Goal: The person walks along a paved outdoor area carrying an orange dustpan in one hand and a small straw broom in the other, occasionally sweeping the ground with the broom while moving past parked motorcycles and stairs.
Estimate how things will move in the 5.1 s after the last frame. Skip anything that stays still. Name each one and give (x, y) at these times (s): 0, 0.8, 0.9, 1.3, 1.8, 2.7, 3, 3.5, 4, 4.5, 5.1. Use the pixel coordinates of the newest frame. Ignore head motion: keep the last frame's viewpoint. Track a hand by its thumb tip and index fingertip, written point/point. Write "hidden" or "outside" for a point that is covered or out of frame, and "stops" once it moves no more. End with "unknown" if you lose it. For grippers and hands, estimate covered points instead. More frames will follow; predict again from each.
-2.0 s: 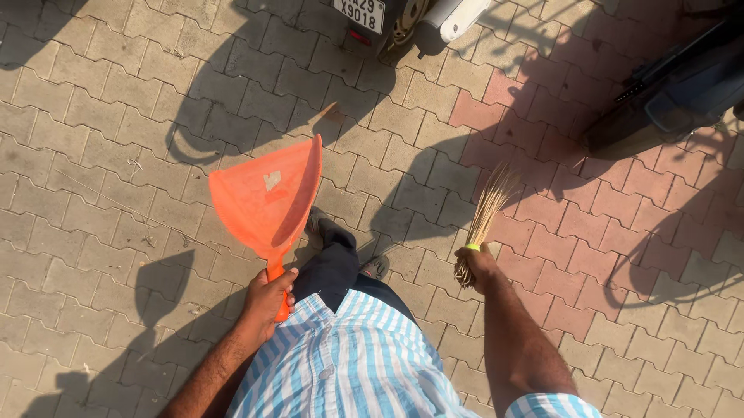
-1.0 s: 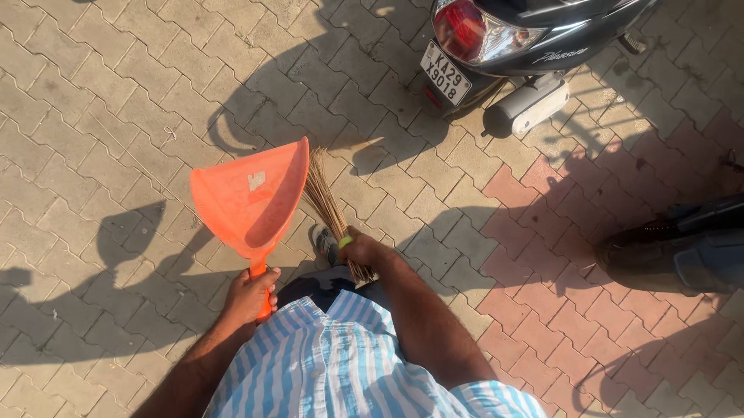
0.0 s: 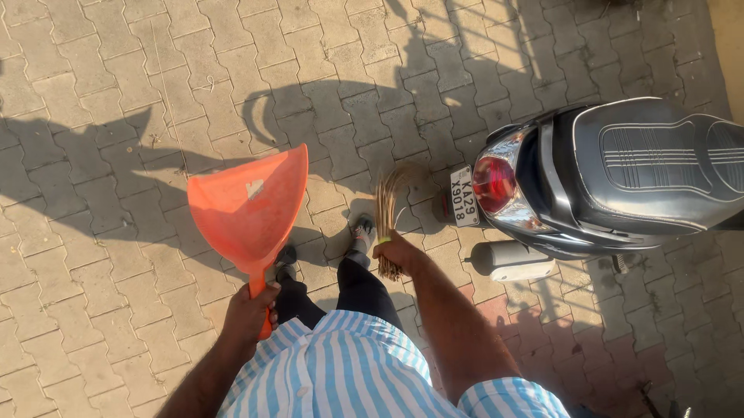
orange plastic dustpan: (249, 209) (205, 286) (197, 303) (217, 378) (222, 404) (191, 352) (196, 354) (169, 344) (133, 359) (71, 365) (67, 380)
straw broom with green band: (386, 217) (265, 223) (294, 263) (301, 158) (302, 303) (204, 182) (176, 149) (194, 146) (205, 260) (103, 181) (110, 158)
left hand: (277, 286)/(271, 296) (278, 318)/(279, 329) (275, 325)/(278, 335) (296, 373)/(302, 380) (293, 385)/(302, 388) (258, 317)/(271, 319) (256, 311)/(268, 313) (234, 305)/(248, 308) (201, 313)/(215, 315) (143, 328)/(158, 332) (138, 346)/(153, 351)
right hand: (372, 248)/(384, 228) (335, 264)/(318, 232) (342, 279)/(325, 256) (336, 187)/(329, 154) (328, 285)/(324, 280) (239, 167)/(240, 164) (225, 153)/(209, 135) (224, 132)/(232, 131) (229, 240)/(223, 235) (147, 177)/(141, 163) (137, 160)/(147, 150)

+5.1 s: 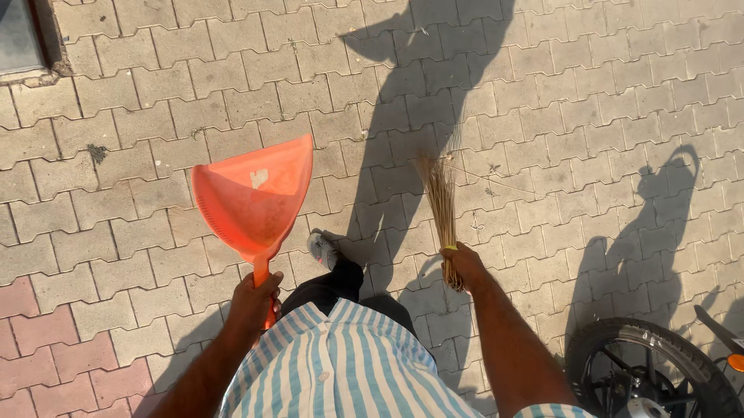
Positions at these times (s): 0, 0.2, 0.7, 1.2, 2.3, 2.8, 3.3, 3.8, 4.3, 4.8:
orange plastic dustpan: (255, 200) (242, 208) (243, 200) (273, 182) (293, 160) (255, 179) (172, 170) (83, 169) (74, 55) outside
straw broom with green band: (443, 217) (406, 200) (428, 178) (344, 202) (479, 133) (394, 130) (273, 175) (312, 80) (289, 43) (217, 26)
left hand: (281, 275)/(273, 285) (278, 274)/(272, 283) (283, 270)/(279, 280) (320, 247)/(317, 260) (349, 216)/(347, 228) (320, 229)/(320, 242) (238, 219)/(238, 232) (160, 213)/(163, 226) (142, 117)/(143, 131) (126, 13)/(129, 29)
right hand: (441, 249)/(445, 244) (413, 255)/(417, 237) (427, 211)/(428, 213) (360, 226)/(363, 206) (480, 173)/(484, 161) (412, 160)/(412, 161) (297, 195)/(296, 182) (316, 121)/(322, 116) (304, 74)/(309, 77) (250, 49)/(256, 48)

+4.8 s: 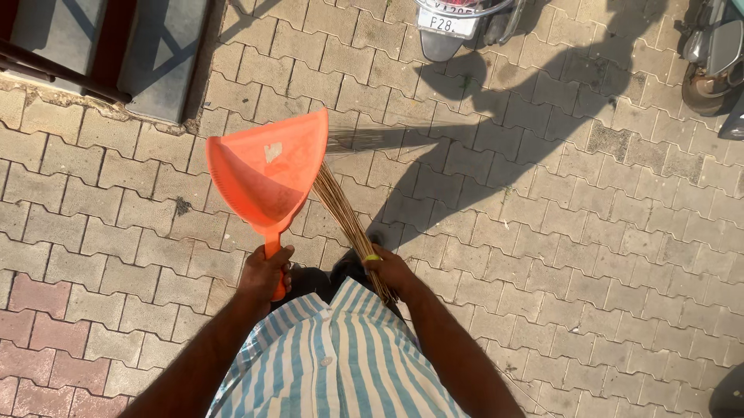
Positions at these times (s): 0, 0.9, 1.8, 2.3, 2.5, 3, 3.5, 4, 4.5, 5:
orange plastic dustpan: (270, 172) (342, 70) (457, 55) (520, 43) (544, 38) (623, 68) (658, 101) (652, 115) (653, 126) (661, 206)
straw broom with green band: (349, 222) (447, 156) (503, 145) (561, 165) (511, 144) (563, 241) (594, 171) (519, 169) (578, 209) (538, 239)
left hand: (291, 249)/(286, 258) (322, 129)/(310, 135) (412, 91)/(399, 91) (482, 83)/(467, 84) (505, 78)/(492, 78) (570, 78)/(558, 72) (612, 73)/(606, 63) (615, 79)/(607, 73) (613, 90)/(607, 84) (626, 162)/(624, 153)
right hand: (367, 263)/(370, 247) (430, 183)/(433, 186) (467, 173)/(483, 177) (530, 177)/(539, 189) (507, 171)/(509, 175) (529, 226)/(525, 246) (568, 143)/(563, 153) (536, 150)/(530, 149) (557, 177)/(546, 196) (541, 210)/(531, 208)

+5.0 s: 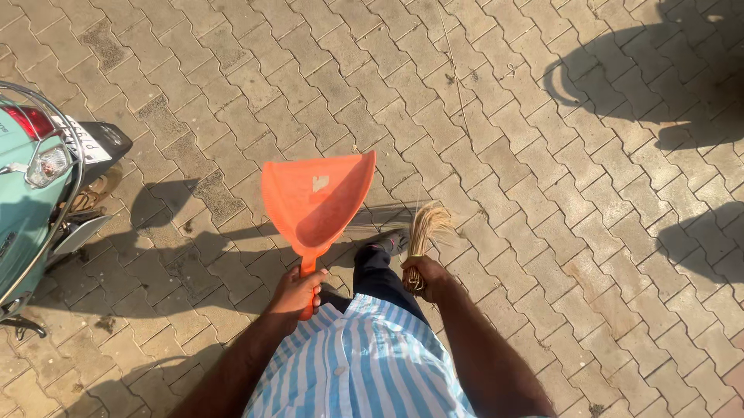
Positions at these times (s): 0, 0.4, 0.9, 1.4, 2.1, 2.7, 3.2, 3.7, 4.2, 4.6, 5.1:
orange plastic dustpan: (316, 202) (349, 159) (375, 136) (412, 91) (452, 9) (456, 9) (504, 33) (560, 2) (544, 17) (546, 3) outside
straw broom with green band: (421, 237) (492, 206) (410, 186) (554, 234) (539, 151) (471, 95) (548, 138) (647, 135) (563, 90) (654, 146) (655, 68)
left hand: (325, 270)/(317, 275) (352, 227)/(344, 231) (371, 204)/(361, 208) (395, 153)/(384, 157) (424, 66)/(412, 71) (431, 65)/(419, 72) (472, 81)/(459, 90) (538, 60)/(524, 70) (531, 73)/(518, 82) (534, 64)/(519, 74) (593, 8)/(578, 19)
right hand: (402, 261)/(405, 266) (459, 262)/(486, 240) (415, 230)/(425, 209) (508, 249)/(525, 256) (498, 198)/(534, 189) (465, 143)/(488, 116) (522, 166)/(528, 167) (612, 183)/(646, 168) (568, 131)/(572, 108) (609, 154)/(616, 166) (631, 122)/(652, 113)

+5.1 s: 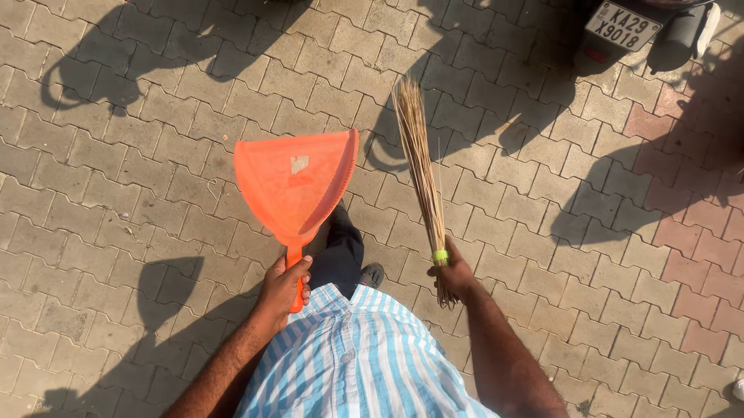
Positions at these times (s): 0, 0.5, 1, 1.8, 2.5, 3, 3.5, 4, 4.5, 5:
orange plastic dustpan: (296, 185) (312, 122) (328, 88) (377, 44) (311, 50) (238, 59) (187, 36) (184, 60) (202, 67) (293, 123)
straw broom with green band: (425, 194) (364, 197) (508, 178) (560, 107) (392, 41) (406, 35) (349, 24) (275, 18) (253, 29) (338, 55)
left hand: (309, 258)/(305, 264) (308, 192)/(301, 201) (320, 161)/(311, 171) (388, 114)/(382, 127) (364, 111)/(362, 124) (297, 106)/(302, 120) (257, 76)/(264, 91) (262, 72)/(271, 83) (275, 35)/(288, 40) (329, 51)/(338, 52)
right hand: (429, 272)/(449, 234) (381, 242)/(385, 212) (473, 206)/(490, 201) (532, 141)/(553, 136) (429, 101)/(428, 64) (410, 79)/(414, 72) (400, 59)/(388, 29) (326, 24)/(311, 24) outside (331, 8)/(321, 38)

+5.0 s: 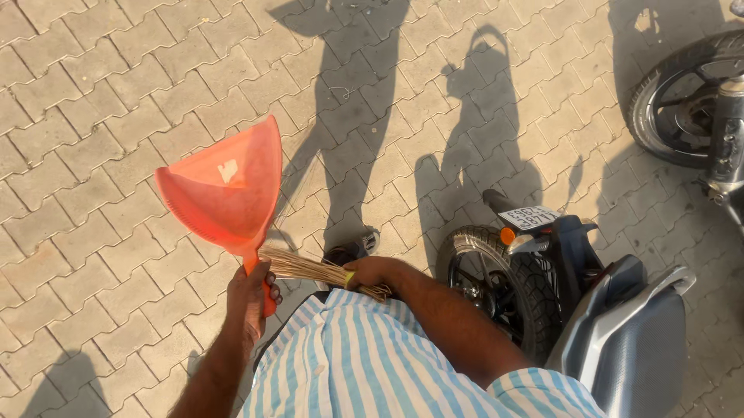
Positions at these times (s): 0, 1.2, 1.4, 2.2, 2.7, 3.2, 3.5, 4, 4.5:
orange plastic dustpan: (227, 189) (260, 227) (268, 222) (260, 236) (268, 203) (238, 146) (224, 108) (201, 68) (205, 89)
straw broom with green band: (316, 272) (435, 146) (361, 203) (350, 172) (429, 98) (333, 176) (414, 72) (300, 137) (405, 39)
left hand: (268, 261)/(266, 268) (325, 266)/(328, 274) (334, 257)/(337, 265) (333, 259)/(337, 267) (340, 236)/(345, 246) (310, 182)/(313, 193) (287, 154)/(291, 164) (266, 119)/(267, 130) (268, 134)/(269, 145)
right hand: (350, 291)/(345, 268) (460, 187)/(463, 164) (408, 224)/(398, 204) (395, 196)/(388, 178) (437, 116)/(440, 123) (363, 180)/(357, 170) (422, 93)/(425, 100) (324, 149)/(320, 133) (410, 66)/(417, 73)

